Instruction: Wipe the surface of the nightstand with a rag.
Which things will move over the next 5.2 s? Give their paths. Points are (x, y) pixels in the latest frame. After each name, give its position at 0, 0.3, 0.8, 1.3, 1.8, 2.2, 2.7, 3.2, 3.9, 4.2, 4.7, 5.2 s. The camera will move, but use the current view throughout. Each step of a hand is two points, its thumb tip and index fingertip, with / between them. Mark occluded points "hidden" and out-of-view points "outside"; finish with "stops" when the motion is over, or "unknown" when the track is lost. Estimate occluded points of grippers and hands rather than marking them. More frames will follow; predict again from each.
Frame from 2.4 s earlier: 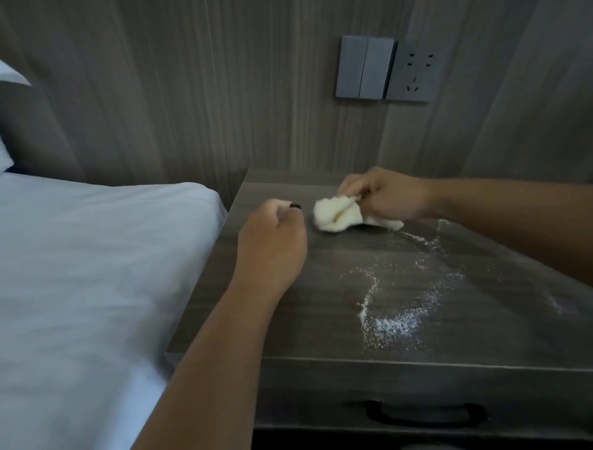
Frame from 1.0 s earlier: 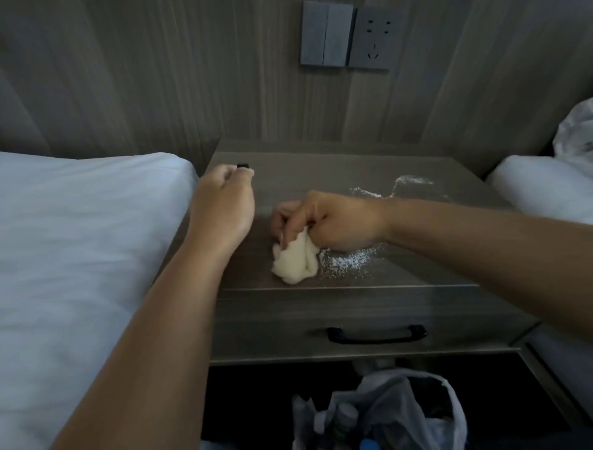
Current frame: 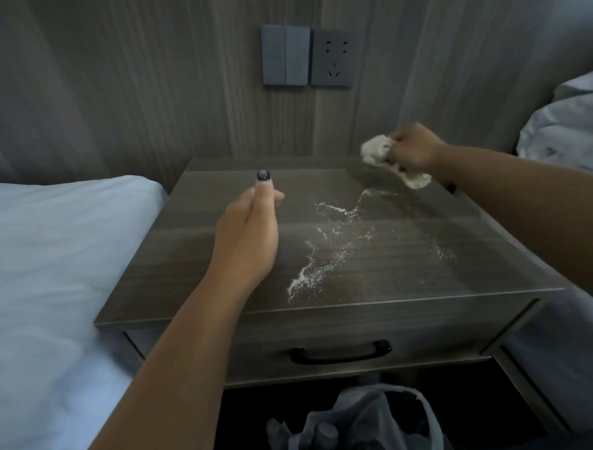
cream polka-dot rag: (385, 156) (387, 175) (380, 160) (360, 156) (307, 175) (292, 173) (277, 192) (399, 174) (450, 201) (457, 208) (475, 226) (474, 234)
left hand: (260, 172)/(289, 198) (263, 171)/(286, 195) (266, 170)/(288, 189) (277, 169)/(297, 185) (276, 172)/(295, 187) (261, 169)/(278, 178) (244, 168)/(264, 168) (285, 187)/(305, 197) (368, 189)/(386, 204) (391, 189)/(410, 204) (379, 269)/(394, 285) (370, 423)/(378, 428)
right hand: (386, 157)/(387, 162) (386, 178)/(380, 184) (384, 156)/(384, 163) (368, 163)/(359, 158) (322, 174)/(314, 180) (309, 172)/(293, 181) (290, 195)/(284, 198) (407, 173)/(394, 182) (463, 206)/(448, 214) (469, 213)/(474, 225) (493, 232)/(486, 243) (498, 247)/(479, 226)

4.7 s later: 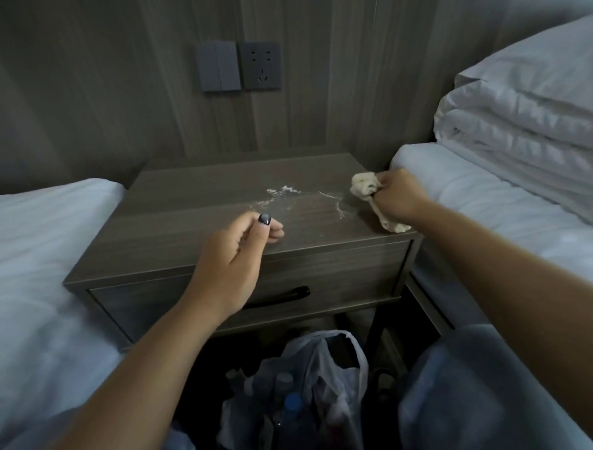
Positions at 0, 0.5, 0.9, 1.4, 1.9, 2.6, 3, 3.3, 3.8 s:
cream polka-dot rag: (369, 190) (370, 198) (371, 200) (393, 182) (356, 180) (323, 212) (317, 250) (296, 318) (305, 364)
trash bin lined with a white plastic bag: (296, 401) (296, 401) (299, 426) (292, 384) (289, 383) (315, 371) (311, 380) (301, 400) (296, 409)
left hand: (264, 217)/(282, 230) (288, 340)/(293, 343) (243, 418)/(231, 407) (233, 377)/(225, 375) (238, 385)/(228, 388) (245, 364)/(248, 375) (244, 360)/(243, 385) (238, 379)/(235, 399) (243, 403)/(223, 390)
right hand: (382, 194)/(377, 203) (384, 205)/(375, 191) (383, 205)/(371, 208) (407, 192)/(403, 193) (369, 191)/(365, 190) (329, 214)/(326, 220) (332, 263)/(320, 247) (310, 327)/(294, 306) (307, 365)/(301, 355)

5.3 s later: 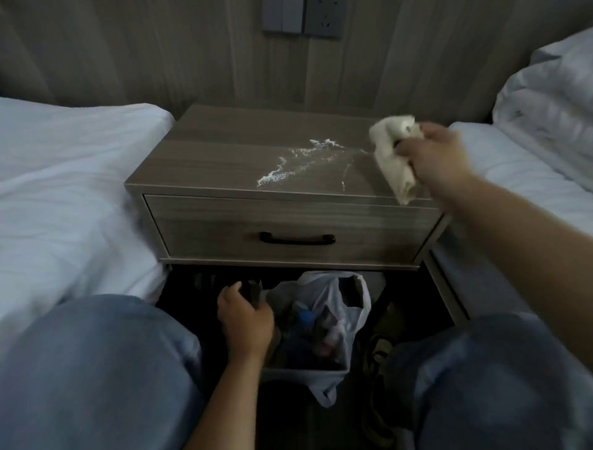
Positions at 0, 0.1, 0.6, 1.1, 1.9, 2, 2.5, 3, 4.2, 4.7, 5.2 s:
cream polka-dot rag: (393, 154) (398, 135) (373, 135) (338, 156) (305, 282) (311, 294) (305, 308) (315, 309) (371, 141) (329, 129) (296, 140)
trash bin lined with a white plastic bag: (306, 332) (302, 332) (301, 323) (295, 314) (300, 324) (299, 328) (294, 336) (285, 336) (285, 336) (290, 339) (296, 323)
left hand: (258, 299)/(240, 286) (247, 306)/(229, 307) (245, 314)/(240, 321) (236, 303)/(235, 309) (242, 311)/(242, 319) (244, 317)/(244, 323) (250, 329)/(229, 326) (313, 297)/(309, 276) (272, 285)/(269, 278) (239, 318)/(230, 322) (234, 286)/(234, 308)
right hand: (400, 149)/(390, 144) (407, 128)/(393, 129) (384, 143)/(378, 148) (351, 161)/(335, 155) (316, 283)/(306, 279) (318, 294)/(310, 291) (310, 303)/(302, 295) (306, 298)/(299, 307) (375, 137)/(376, 140) (336, 132)/(330, 134) (317, 145)/(305, 155)

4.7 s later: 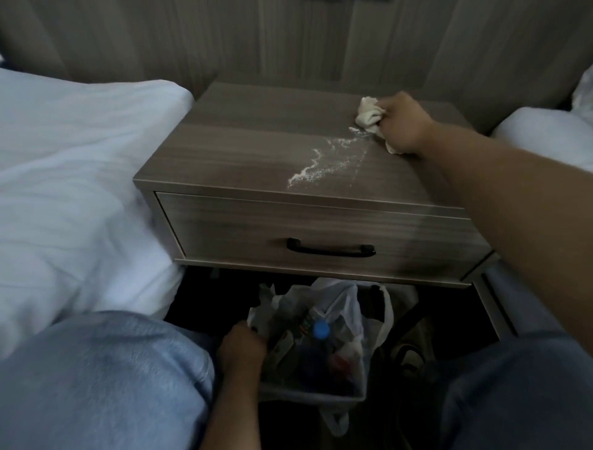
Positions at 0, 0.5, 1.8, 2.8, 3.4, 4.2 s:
cream polka-dot rag: (371, 117) (332, 131) (330, 301) (339, 320) (362, 312) (291, 247)
trash bin lined with a white plastic bag: (311, 351) (319, 336) (328, 345) (324, 357) stops
left hand: (258, 327)/(247, 329) (253, 294)/(252, 316) (267, 314)/(268, 327) (354, 345)/(338, 303) (339, 325)/(314, 285) (250, 293)/(231, 283)
right hand: (380, 121)/(372, 123) (356, 138)/(342, 149) (342, 310)/(331, 294) (332, 322)/(327, 329) (370, 299)/(367, 288) (318, 275)/(299, 254)

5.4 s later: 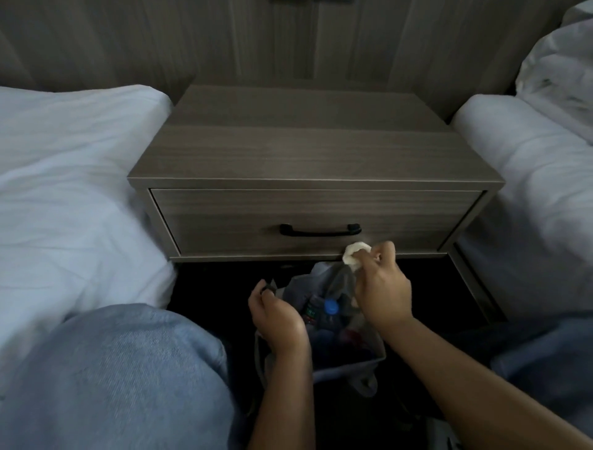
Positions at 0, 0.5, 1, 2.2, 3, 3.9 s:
cream polka-dot rag: (356, 256) (323, 292) (351, 259) (355, 247) (371, 303) (358, 257)
left hand: (263, 292)/(261, 280) (271, 306)/(256, 298) (274, 315)/(272, 312) (346, 222)/(355, 226) (327, 264)/(352, 252) (332, 261)/(331, 258)
right hand: (361, 277)/(356, 264) (343, 302)/(320, 286) (363, 272)/(353, 250) (372, 247)/(370, 247) (395, 261)/(375, 237) (375, 272)/(378, 278)

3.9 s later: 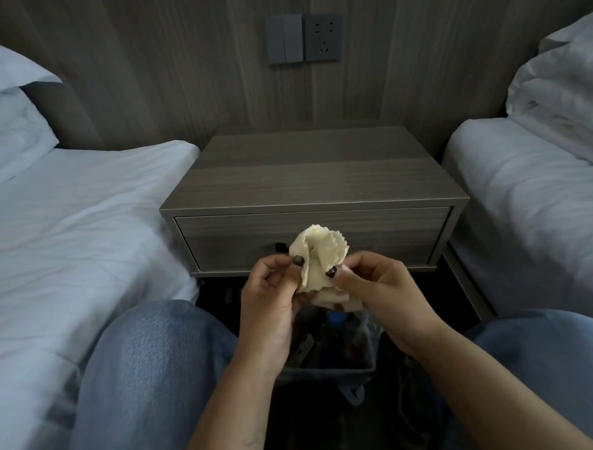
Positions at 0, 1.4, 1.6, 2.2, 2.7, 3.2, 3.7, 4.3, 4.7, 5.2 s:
cream polka-dot rag: (319, 262) (346, 255) (334, 254) (301, 181) (276, 115) (266, 195) (316, 252) (332, 191) (334, 154) (338, 182)
left hand: (301, 266)/(299, 263) (286, 301)/(289, 256) (274, 260)/(276, 247) (239, 138)/(230, 180) (191, 127)/(227, 134) (190, 145)/(221, 150) (258, 233)/(260, 225) (305, 179)/(313, 144) (322, 135)/(300, 112) (289, 157)/(282, 137)
right hand: (332, 273)/(332, 277) (394, 282)/(394, 239) (394, 242)/(403, 240) (354, 148)/(369, 151) (293, 107)/(282, 102) (285, 202)/(264, 196) (332, 240)/(321, 228) (331, 144)/(341, 137) (351, 116)/(344, 117) (404, 141)/(399, 143)

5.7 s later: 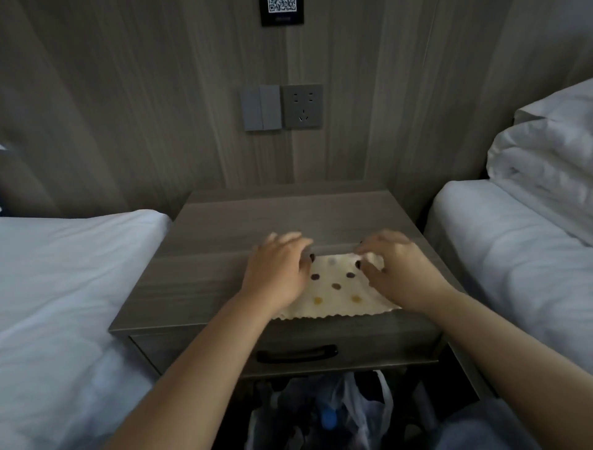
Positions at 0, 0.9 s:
cream polka-dot rag: (335, 286) (362, 215)
left hand: (311, 255)/(315, 236) (359, 175)/(342, 129)
right hand: (362, 261)/(354, 250) (408, 181)/(382, 179)

